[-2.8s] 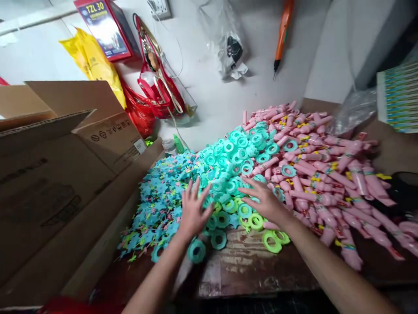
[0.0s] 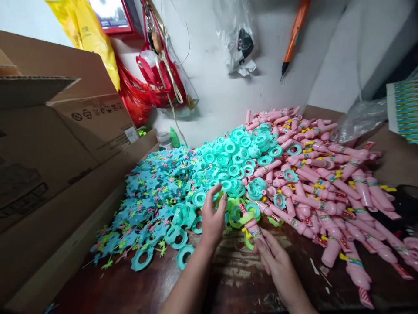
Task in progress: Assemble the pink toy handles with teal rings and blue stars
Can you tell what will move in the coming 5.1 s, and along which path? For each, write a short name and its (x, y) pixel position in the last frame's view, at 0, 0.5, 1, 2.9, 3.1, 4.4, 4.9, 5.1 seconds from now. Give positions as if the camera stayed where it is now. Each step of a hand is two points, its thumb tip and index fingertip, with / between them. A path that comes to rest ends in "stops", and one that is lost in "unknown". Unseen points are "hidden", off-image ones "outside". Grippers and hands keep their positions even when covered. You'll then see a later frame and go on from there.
pink toy handle: hidden (256, 265) hidden (244, 224) (246, 227) (255, 227) (242, 228) (242, 232)
lime green ring: hidden (243, 248) hidden (236, 213) (236, 216) (243, 215) (235, 216) (237, 219)
left hand: (225, 196)/(223, 186) (240, 236)/(229, 218) (210, 256)/(199, 233) unknown

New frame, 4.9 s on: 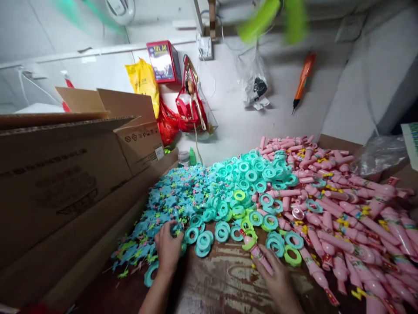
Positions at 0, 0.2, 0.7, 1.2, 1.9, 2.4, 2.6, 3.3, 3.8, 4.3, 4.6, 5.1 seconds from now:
pink toy handle: (259, 256) (258, 258) (266, 276) (276, 280) (257, 260) (263, 260) (266, 260) (265, 236) stops
lime green ring: (250, 243) (250, 246) (255, 262) (264, 268) (248, 250) (254, 251) (256, 251) (253, 241) stops
blue star topper: (175, 229) (181, 234) (242, 265) (245, 257) (239, 248) (235, 244) (242, 242) (246, 249) stops
pink toy handle: hidden hidden hidden hidden hidden hidden hidden (300, 258) (272, 265) outside (242, 285) (244, 296)
lime green ring: hidden hidden hidden hidden hidden hidden hidden (249, 235) (233, 232) (243, 288) (229, 263) (231, 276)
left hand: (179, 233)/(179, 224) (180, 235)/(181, 225) (233, 262)/(234, 248) (244, 281)/(244, 248) (247, 281)/(247, 253) (246, 279)/(245, 246) (249, 248)/(250, 233) (250, 247)/(250, 249) (233, 236)/(230, 220) (241, 267)/(244, 253) (194, 241)/(196, 224) (191, 230)/(195, 214)
right hand: (257, 262)/(258, 248) (258, 266)/(258, 252) (267, 297)/(263, 275) (281, 313)/(275, 290) (274, 308)/(268, 288) unknown

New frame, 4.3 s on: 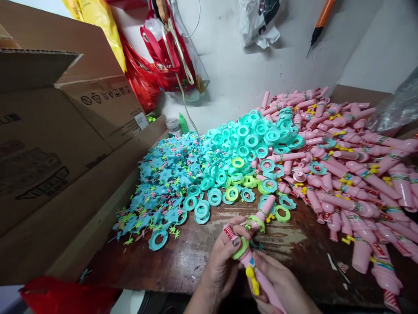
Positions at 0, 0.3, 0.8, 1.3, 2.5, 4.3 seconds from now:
pink toy handle: (255, 271) (239, 242) (240, 251) (261, 228) (254, 217) hidden
lime green ring: (240, 249) (226, 225) (228, 236) (260, 229) (243, 212) hidden
blue star topper: hidden hidden hidden (175, 183) (237, 234) (236, 229)
left hand: (238, 234)/(241, 218) (190, 209)/(190, 194) (185, 200)/(187, 184) (176, 187)/(177, 174) (240, 234)/(232, 212) (237, 238)/(237, 215)
right hand: (249, 251)/(237, 258) (233, 231)/(228, 234) (235, 244)/(230, 245) (265, 238)/(258, 220) (263, 218)/(252, 201) unknown

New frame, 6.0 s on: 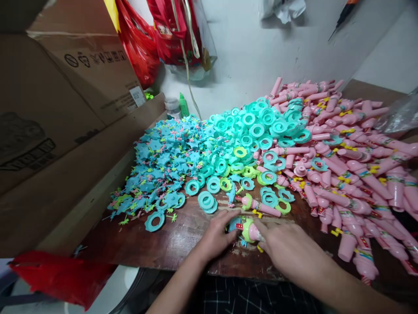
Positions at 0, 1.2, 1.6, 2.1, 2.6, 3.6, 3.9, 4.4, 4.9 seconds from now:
pink toy handle: (256, 233) (281, 225) stops
lime green ring: (248, 230) (264, 218) stops
blue star topper: (234, 226) hidden hidden (242, 212) stops
pink toy handle: hidden (255, 240) (245, 251) (250, 273) (245, 245) (264, 241) (265, 239) (260, 241) (244, 227)
teal ring: (206, 201) hidden (230, 227) (236, 247) (231, 228) (251, 236) (253, 233) (248, 233) (237, 225)
right hand: (263, 239)/(252, 220) (250, 241)/(250, 229) (243, 256)/(241, 232) (244, 251)/(233, 254) (238, 235)/(232, 235) (259, 241)/(251, 228) (261, 239)/(255, 229) (258, 242)/(251, 231) (253, 234)/(247, 231)

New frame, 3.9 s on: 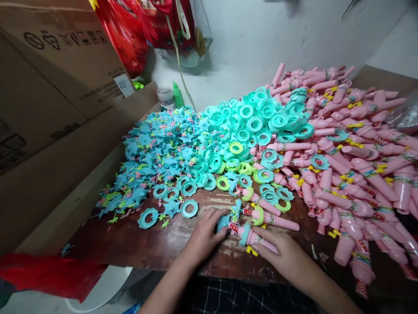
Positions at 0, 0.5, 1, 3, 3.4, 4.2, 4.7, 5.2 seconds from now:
pink toy handle: (257, 241) (252, 244) (236, 229) hidden hidden hidden hidden hidden
teal ring: (245, 235) (239, 235) (228, 226) hidden hidden hidden hidden hidden
pink toy handle: hidden hidden hidden outside (317, 193) (239, 242) (238, 241) (256, 236)
lime green ring: hidden hidden hidden (235, 195) (227, 204) (225, 220) (228, 220) (244, 226)
blue star topper: hidden hidden hidden hidden hidden hidden (163, 153) (221, 212)
left hand: (226, 227)/(230, 211) (227, 232)/(231, 217) (222, 225)/(227, 208) (241, 199)/(237, 183) (222, 196)/(226, 192) (199, 185)/(196, 174) (169, 152)/(168, 150) (216, 212)/(219, 213)
right hand: (252, 242)/(248, 229) (249, 245)/(244, 231) (244, 237)/(239, 232) outside (307, 199)/(313, 193) (241, 232)/(238, 240) (238, 233)/(238, 243) (253, 241)/(253, 241)

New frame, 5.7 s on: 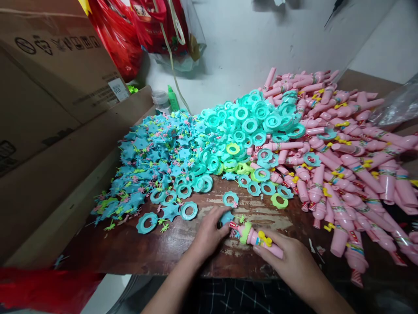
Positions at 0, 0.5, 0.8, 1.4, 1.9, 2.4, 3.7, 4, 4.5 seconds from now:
pink toy handle: (260, 242) (257, 238) (256, 236) (249, 219) (267, 209) stops
lime green ring: (246, 233) (245, 231) (244, 230) (238, 216) (251, 208) stops
blue star topper: (227, 219) (225, 219) (226, 218) (221, 210) (234, 206) stops
pink toy handle: hidden hidden hidden hidden (283, 155) (282, 165) (240, 230) (247, 233) (259, 239)
teal ring: (231, 200) (231, 200) (231, 200) (231, 200) (218, 193) (204, 186) (228, 214) (233, 225) (245, 232)
blue star topper: hidden hidden hidden hidden hidden hidden (155, 163) (223, 215) (226, 221)
left hand: (228, 225)/(234, 209) (229, 226)/(234, 209) (228, 226)/(234, 209) (226, 215)/(224, 195) (225, 207)/(238, 200) (203, 187)/(203, 175) (158, 168)/(152, 151) (221, 220)/(215, 193) (227, 228)/(233, 204)
right hand: (258, 245)/(254, 229) (255, 245)/(254, 230) (256, 242)/(252, 227) (249, 227)/(248, 218) (287, 144)/(283, 144) (283, 171)/(281, 160) (234, 232)/(232, 230) (245, 237)/(240, 222) (257, 244)/(252, 228)

